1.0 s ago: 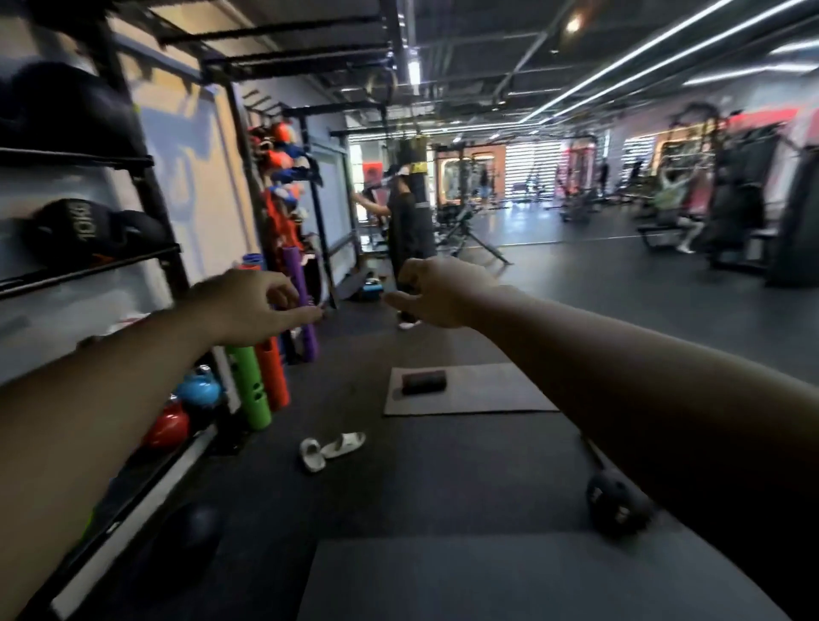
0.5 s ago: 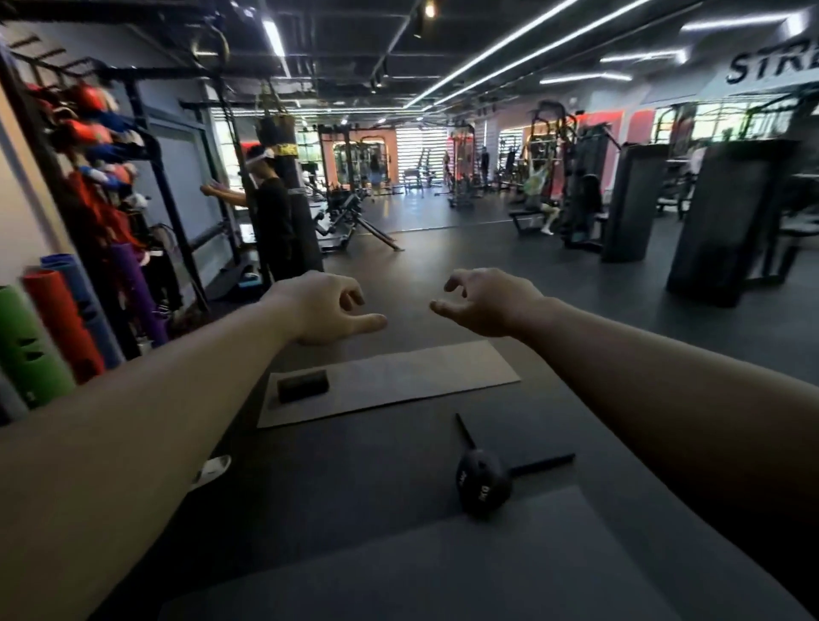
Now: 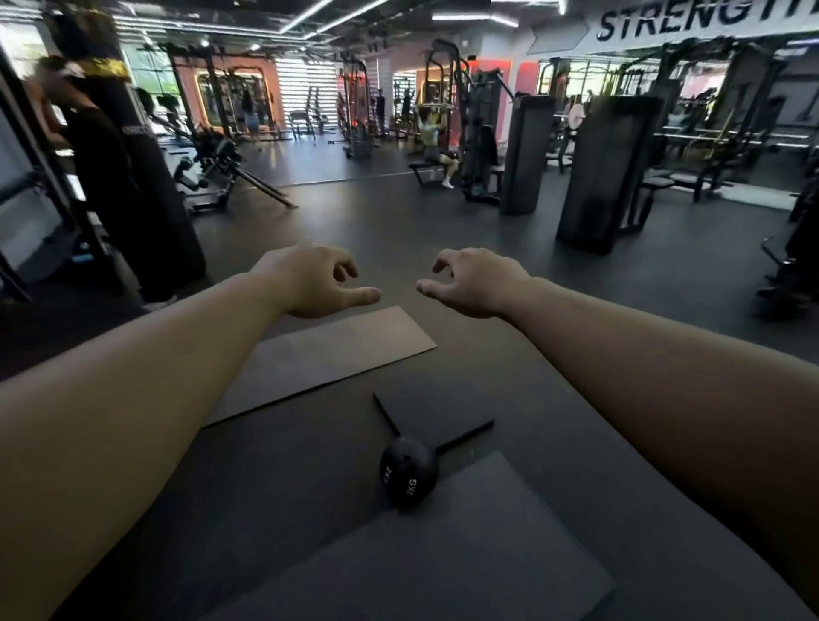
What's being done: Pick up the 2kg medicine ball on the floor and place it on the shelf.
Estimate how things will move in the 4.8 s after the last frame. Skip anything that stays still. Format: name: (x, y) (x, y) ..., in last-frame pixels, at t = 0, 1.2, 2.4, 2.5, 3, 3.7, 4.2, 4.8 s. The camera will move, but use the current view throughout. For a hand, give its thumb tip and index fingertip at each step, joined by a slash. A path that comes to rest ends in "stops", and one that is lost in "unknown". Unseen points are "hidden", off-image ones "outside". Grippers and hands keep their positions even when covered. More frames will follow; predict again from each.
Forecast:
black 2kg medicine ball with red stitching: (408, 471) (408, 471) (361, 410) (345, 387) (82, 220) hidden hidden hidden
left hand: (384, 292)/(357, 277) (400, 401)/(388, 408) (349, 391)/(343, 396) (326, 366)/(318, 373) (57, 181)/(26, 200) unknown
right hand: (417, 282)/(436, 269) (413, 400)/(420, 400) (362, 395)/(371, 380) (343, 368)/(350, 351) (122, 191)/(97, 150) unknown

